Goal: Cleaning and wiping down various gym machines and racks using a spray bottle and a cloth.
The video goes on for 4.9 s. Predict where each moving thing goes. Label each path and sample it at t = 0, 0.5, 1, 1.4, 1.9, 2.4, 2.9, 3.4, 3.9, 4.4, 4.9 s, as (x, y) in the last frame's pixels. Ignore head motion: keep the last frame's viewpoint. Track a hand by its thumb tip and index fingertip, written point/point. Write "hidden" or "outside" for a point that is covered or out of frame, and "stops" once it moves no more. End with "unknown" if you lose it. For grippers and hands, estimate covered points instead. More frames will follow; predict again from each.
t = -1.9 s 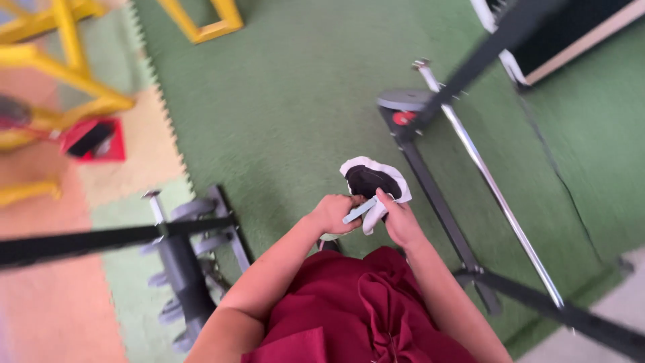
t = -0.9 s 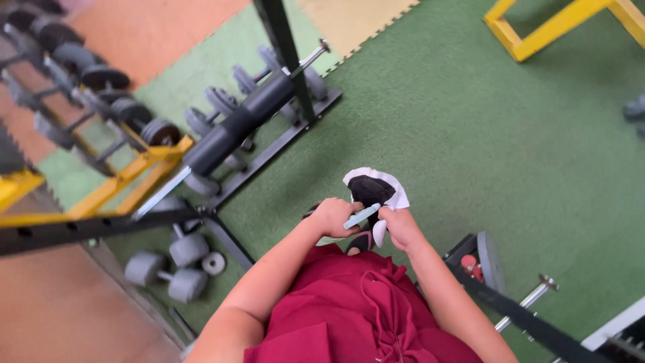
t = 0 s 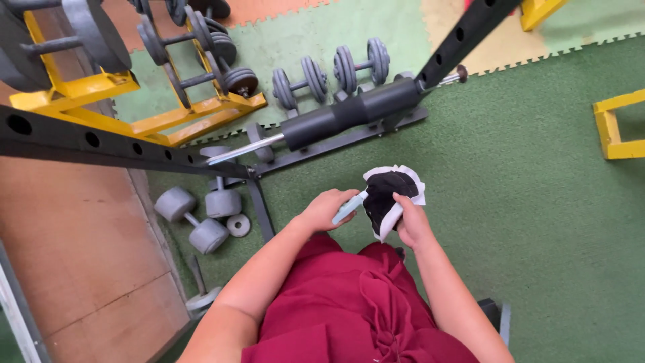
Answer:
black and white cloth: (391, 197) (373, 137) (361, 97) (264, 140) (244, 153) (182, 167) (58, 122) (114, 130) (43, 87) outside outside
spray bottle with light blue trigger head: (348, 209) (273, 182) (253, 169) (242, 177) (202, 191) (188, 195) (94, 177) (111, 181) (21, 193) (30, 187) (31, 188)
left hand: (354, 216)/(360, 196) (279, 184)/(277, 164) (260, 169)/(253, 153) (248, 177)/(243, 161) (210, 191)/(208, 174) (196, 196)/(188, 181) (108, 180)/(104, 156) (121, 184)/(115, 157) (41, 195)/(17, 157) (48, 190)/(30, 158) (43, 191)/(37, 162)
right hand: (396, 196)/(391, 187) (367, 131)/(368, 133) (341, 109)/(347, 88) (261, 159)/(246, 140) (234, 162)/(227, 147) (182, 147)/(186, 149) (47, 101)/(50, 112) (120, 120)/(117, 133) (67, 152)/(25, 126) outside outside

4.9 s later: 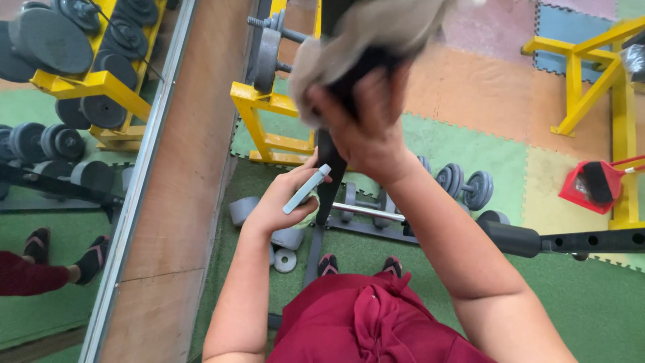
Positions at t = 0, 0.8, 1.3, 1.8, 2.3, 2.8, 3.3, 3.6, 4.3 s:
black and white cloth: (363, 52) (359, 184) (427, 217) (617, 268) outside outside outside outside outside
spray bottle with light blue trigger head: (306, 195) (346, 220) (411, 240) (597, 255) outside outside outside outside outside
left hand: (312, 201)/(327, 180) (355, 222)/(353, 194) (416, 246)/(421, 231) (599, 261)/(636, 248) outside outside outside outside outside
right hand: (330, 111)/(316, 95) (370, 189)/(358, 193) (447, 224)/(428, 222) outside/(641, 269) outside outside outside outside outside

